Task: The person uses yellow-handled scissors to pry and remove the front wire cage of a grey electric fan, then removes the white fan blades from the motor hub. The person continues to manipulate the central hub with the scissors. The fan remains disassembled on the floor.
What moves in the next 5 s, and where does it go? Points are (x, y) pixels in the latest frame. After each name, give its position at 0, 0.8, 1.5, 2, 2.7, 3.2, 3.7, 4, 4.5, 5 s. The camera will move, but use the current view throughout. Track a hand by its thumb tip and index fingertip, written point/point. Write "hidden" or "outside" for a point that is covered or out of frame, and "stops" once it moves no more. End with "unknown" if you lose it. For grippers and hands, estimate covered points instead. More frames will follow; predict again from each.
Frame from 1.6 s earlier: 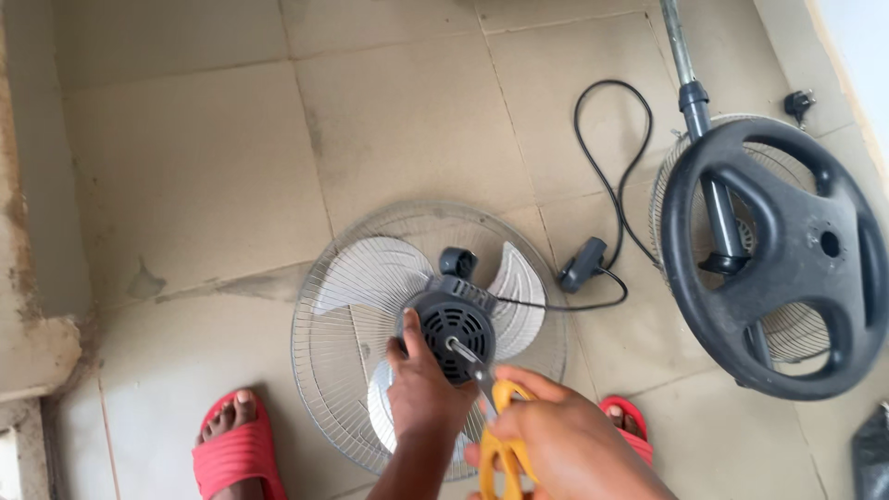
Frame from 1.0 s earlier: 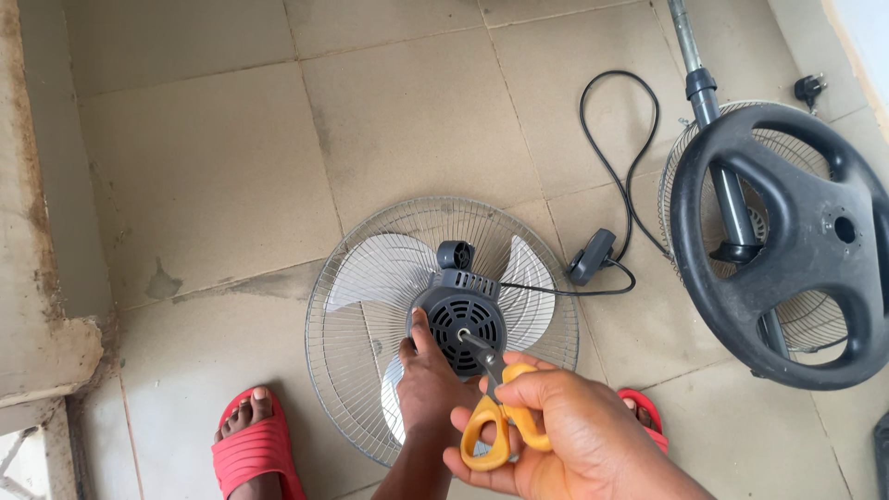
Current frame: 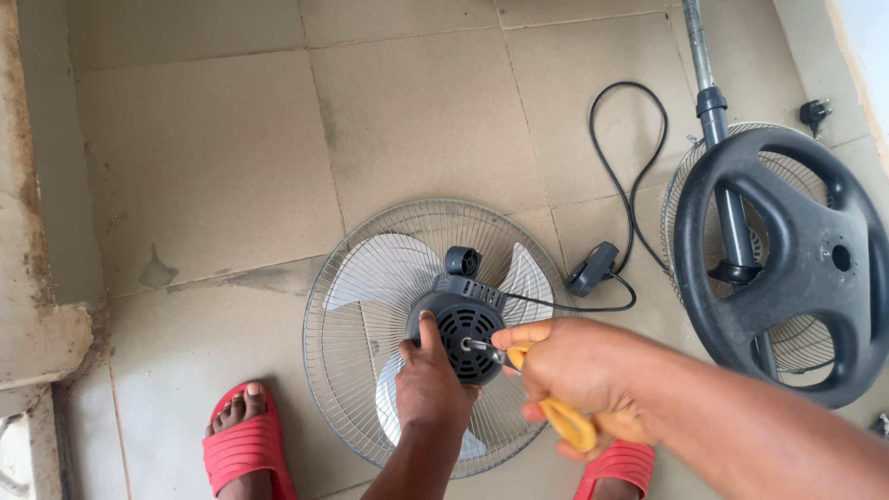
yellow-handled scissors: (531, 372) (488, 365) (544, 384) (580, 419) (575, 428) (586, 420) (575, 427) (575, 419) (563, 425) (556, 435)
left hand: (475, 396)/(421, 312) (474, 397)/(423, 310) (462, 389)/(424, 303) (463, 301)/(474, 292) (469, 275)/(471, 293) (488, 287)/(477, 271) (481, 297)/(471, 267) (482, 287)/(469, 248) (447, 292)/(435, 282) (443, 357)/(441, 346)
right hand: (528, 393)/(496, 346) (570, 420)/(504, 384) (576, 436)/(527, 373) (644, 492)/(597, 433) outside/(589, 454) (639, 496)/(588, 440) (632, 496)/(583, 446) (629, 490)/(590, 436) (630, 493)/(573, 451) (613, 460)/(588, 456)

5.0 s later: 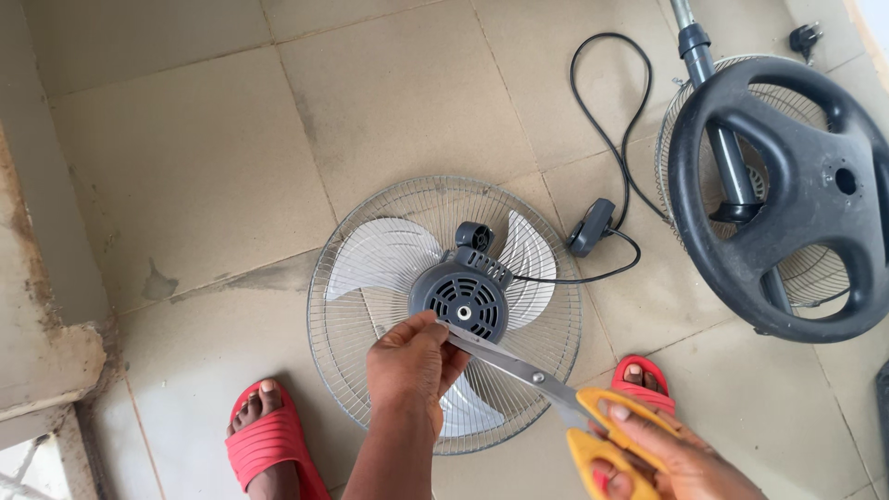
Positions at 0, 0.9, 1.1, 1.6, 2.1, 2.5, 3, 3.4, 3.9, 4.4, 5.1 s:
yellow-handled scissors: (563, 394) (537, 362) (531, 353) (528, 345) (519, 349) (510, 342) (486, 317) (451, 305) (440, 339) (515, 327) (500, 335)
grey fan head with wire cage and white blades: (453, 310) (453, 310) (453, 310) (450, 309) (454, 312) (454, 311) (442, 310) (432, 315) (435, 310) (434, 315) (446, 308)
left hand: (441, 330)/(439, 320) (530, 361)/(538, 372) (529, 354)/(530, 363) (447, 340)/(405, 300) (455, 333)/(415, 291) (466, 338)/(417, 318) (467, 344)/(412, 276) (464, 346)/(416, 277) (451, 361)/(381, 311) (459, 340)/(456, 333) (477, 369)/(466, 357)
right hand: (622, 413)/(598, 412) (549, 401)/(535, 388) (537, 399)/(530, 380) (529, 418)/(545, 360) (510, 417)/(551, 367) (504, 418)/(543, 367) (475, 393)/(504, 342) (506, 380)/(499, 318) (533, 360)/(497, 332) (509, 329)/(525, 328) (528, 316)/(527, 329)

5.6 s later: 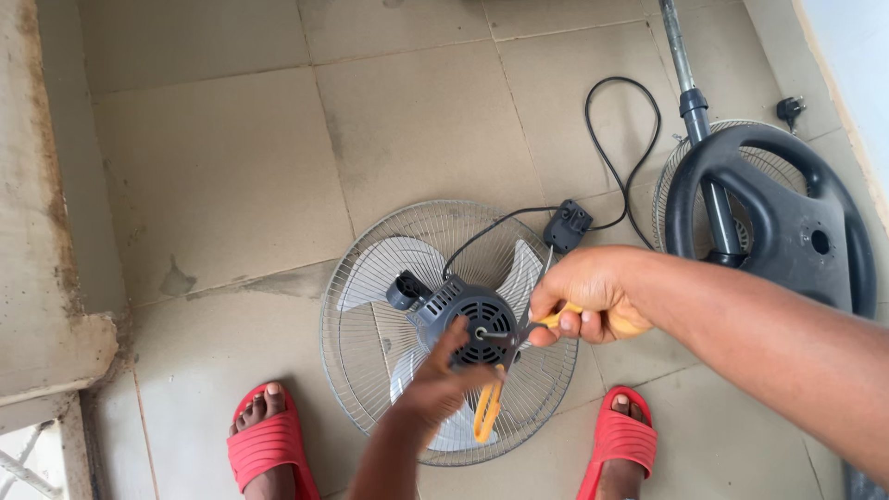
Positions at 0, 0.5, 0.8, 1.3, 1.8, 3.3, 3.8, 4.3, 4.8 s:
yellow-handled scissors: (518, 336) (513, 357) (551, 310) (526, 338) (503, 340) (535, 348) (536, 289) (528, 338) (488, 350)
left hand: (487, 376)/(447, 317) (452, 366)/(434, 302) (447, 366)/(434, 305) (444, 376)/(438, 322) (439, 379)/(431, 321) (495, 388)/(489, 335) (445, 369)/(430, 333) (454, 366)/(447, 339) (452, 370)/(451, 356)
right hand: (532, 315)/(537, 321) (527, 345)/(532, 348) (517, 389)/(514, 380) (514, 376)/(537, 328) (516, 383)/(509, 342) (553, 326)/(548, 340) (493, 371)/(495, 362) (516, 368)/(529, 343) (559, 352)/(516, 337)

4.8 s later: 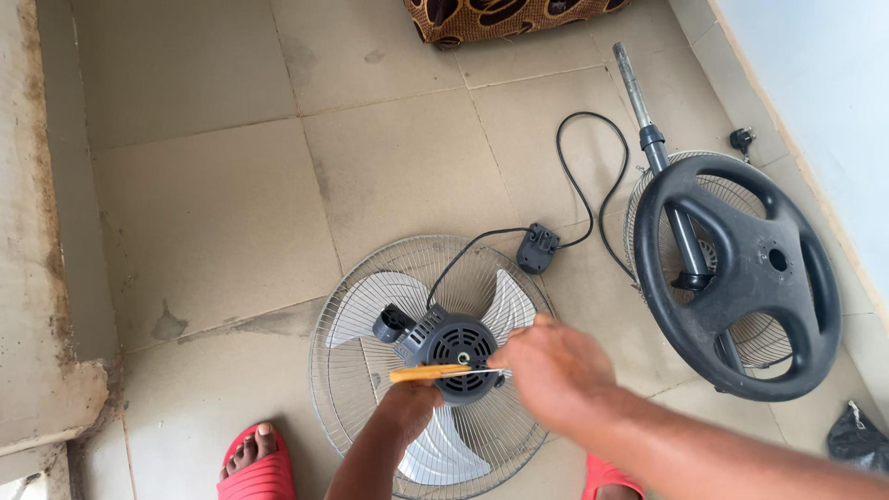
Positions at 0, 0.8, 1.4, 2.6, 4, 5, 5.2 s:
yellow-handled scissors: (465, 371) (513, 410) (500, 384) (509, 370) stops
left hand: (438, 393)/(439, 381) (429, 402)/(424, 395) (418, 397)/(418, 394) (457, 379)/(431, 345) stops
right hand: (529, 369)/(491, 358) (545, 341)/(579, 304) (545, 363)/(540, 374) (544, 354)/(548, 366) (555, 345)/(552, 358) stops

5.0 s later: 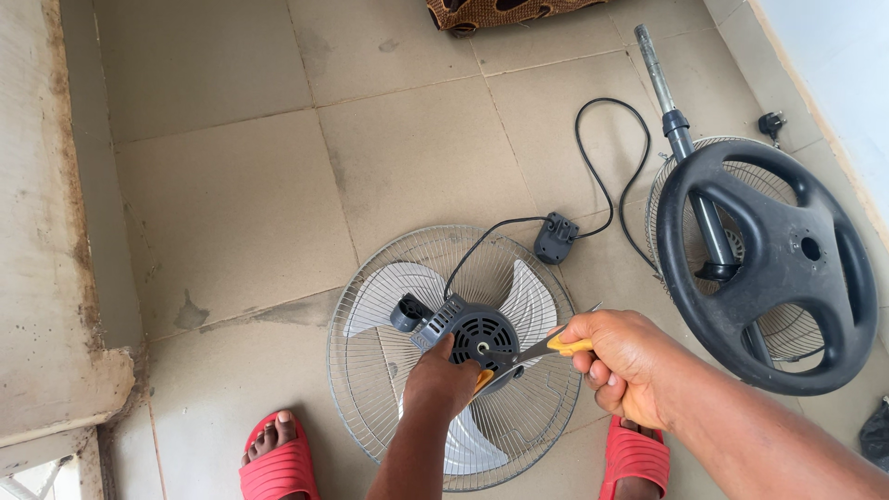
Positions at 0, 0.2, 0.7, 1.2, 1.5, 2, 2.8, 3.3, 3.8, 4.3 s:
yellow-handled scissors: (524, 357) (523, 360) (538, 352) (563, 347) (525, 365) (491, 377) (517, 361) (512, 373) (493, 363) (461, 379)
grey fan head with wire cage and white blades: (463, 350) (463, 350) (478, 337) (493, 351) (483, 340) (464, 339) stops
left hand: (471, 368)/(445, 339) (472, 370)/(445, 339) (481, 385)/(452, 349) (509, 366)/(473, 339) (429, 344)/(405, 320) (435, 355)/(427, 369) (449, 414)/(456, 421) (447, 425)/(444, 412) (458, 387)/(454, 395) (504, 369)/(520, 391)
right hand: (566, 334)/(562, 347) (565, 336)/(561, 350) (573, 330)/(576, 347) (562, 336)/(568, 348) (543, 320)/(553, 332) (498, 380)/(482, 365) (481, 391)/(504, 361) (495, 409)/(532, 394) (547, 419)/(525, 383) (546, 395)/(521, 370)

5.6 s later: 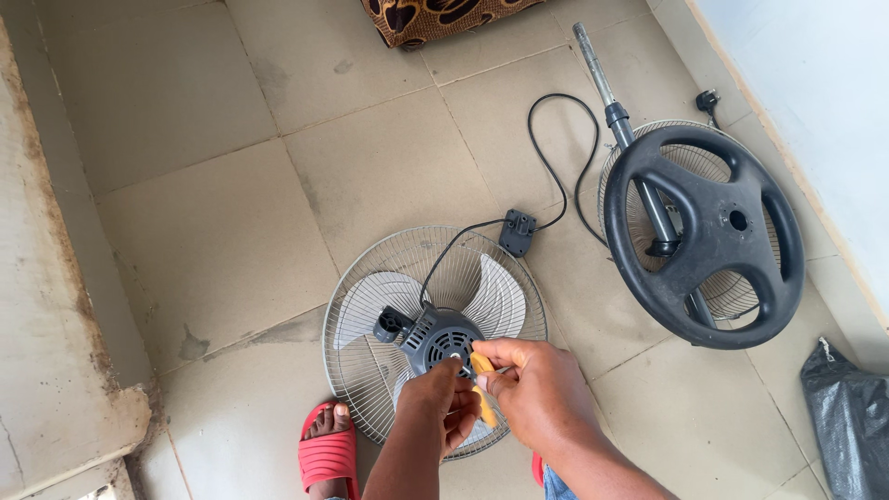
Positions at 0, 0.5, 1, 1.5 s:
yellow-handled scissors: (482, 382) (474, 387) (477, 348) (455, 353)
left hand: (455, 362)/(469, 388) (453, 391)/(461, 399) (477, 382)/(465, 400) (482, 378)/(474, 399)
right hand: (478, 374)/(478, 347) (479, 396)/(457, 373) (502, 425)/(474, 432) (474, 431)/(460, 410)

